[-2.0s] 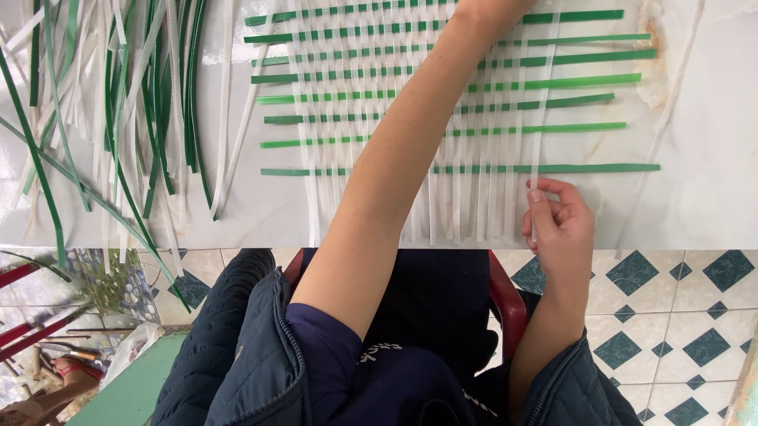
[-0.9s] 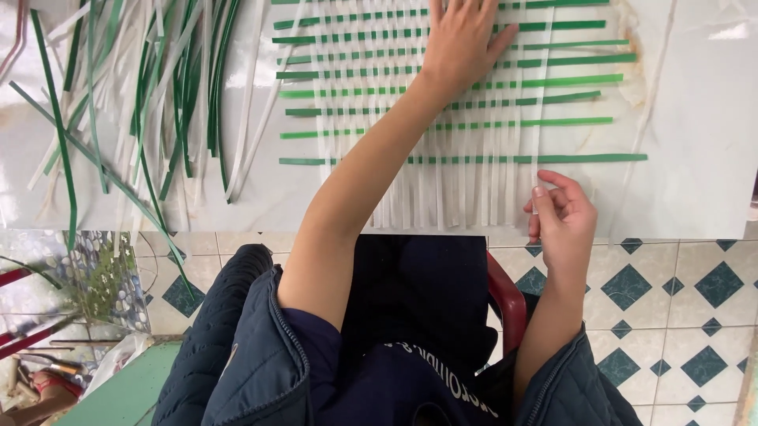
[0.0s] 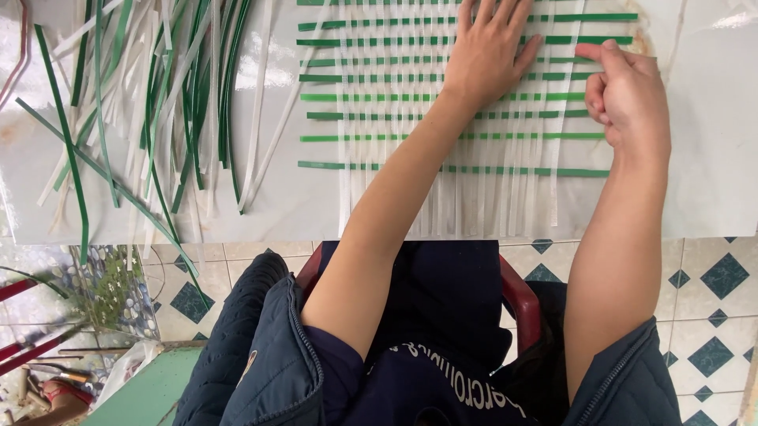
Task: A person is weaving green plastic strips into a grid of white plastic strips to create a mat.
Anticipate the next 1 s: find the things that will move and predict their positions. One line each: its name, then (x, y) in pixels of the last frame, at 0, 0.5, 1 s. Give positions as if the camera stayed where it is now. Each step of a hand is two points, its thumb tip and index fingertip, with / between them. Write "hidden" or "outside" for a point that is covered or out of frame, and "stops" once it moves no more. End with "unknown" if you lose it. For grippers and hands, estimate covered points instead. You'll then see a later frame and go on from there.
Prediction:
translucent white plastic strip: (567, 92) (549, 93) (551, 93)
right hand: (607, 40)/(573, 51) (586, 40)/(554, 49) outside

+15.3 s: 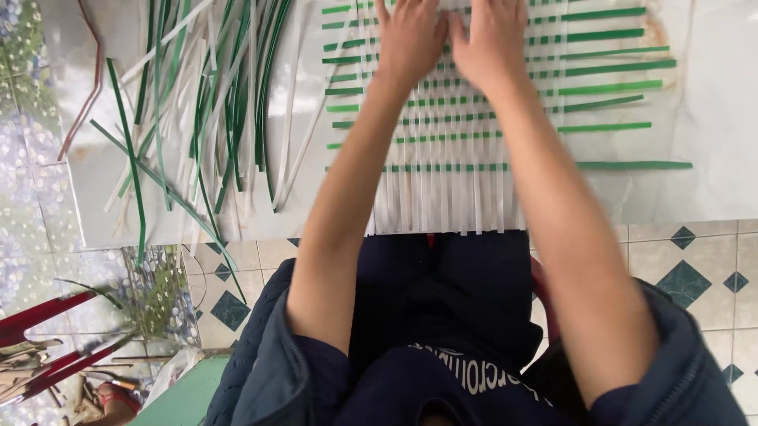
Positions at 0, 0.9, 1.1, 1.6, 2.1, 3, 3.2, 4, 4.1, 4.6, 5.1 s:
long green plastic strip: (497, 167) (497, 167) (497, 167) (497, 167) (497, 167) (473, 158) (472, 153) (472, 157) (472, 155) (464, 155) (464, 155)
left hand: (438, 15)/outside (443, 154)/(431, 119) (442, 155)/(429, 121) (429, 190)/(427, 163) (408, 178)/(421, 147) (396, 159)/(418, 127) (397, 159)/(418, 127) (401, 147)/(407, 109) (396, 141)/(409, 110) (392, 133)/(406, 115) (390, 134)/(406, 121)
right hand: (452, 13)/outside (457, 142)/(475, 103) (453, 144)/(471, 105) (454, 142)/(472, 102) (490, 149)/(482, 109) (469, 161)/(466, 116) (472, 153)/(466, 119) (463, 141)/(477, 118) (462, 137)/(478, 115) (463, 131)/(469, 106) (460, 133)/(466, 106)

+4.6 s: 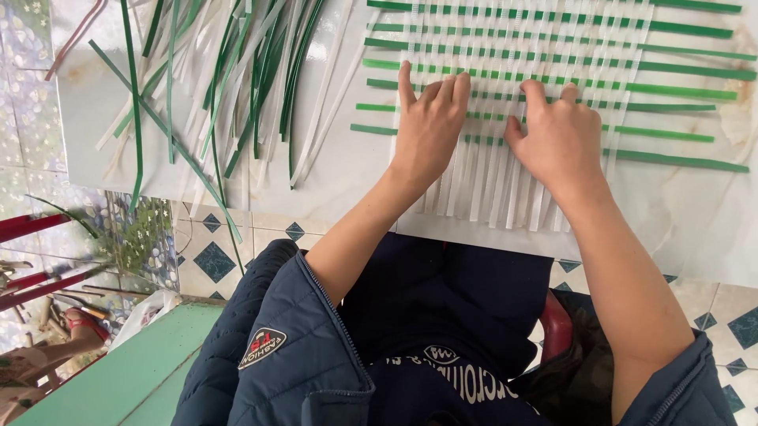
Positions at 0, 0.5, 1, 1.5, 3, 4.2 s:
long green plastic strip: (509, 142) (509, 142) (521, 145) (516, 139) (552, 141) (550, 142)
left hand: (436, 103)/(458, 86) (433, 105)/(457, 93) (436, 139)/(454, 86) (436, 132)/(457, 83) (422, 125)/(455, 88) (417, 125)/(453, 90)
right hand: (514, 115)/(529, 88) (512, 117)/(527, 87) (512, 154)/(525, 91) (518, 147)/(514, 96) (578, 150)/(589, 94) (571, 146)/(581, 112)

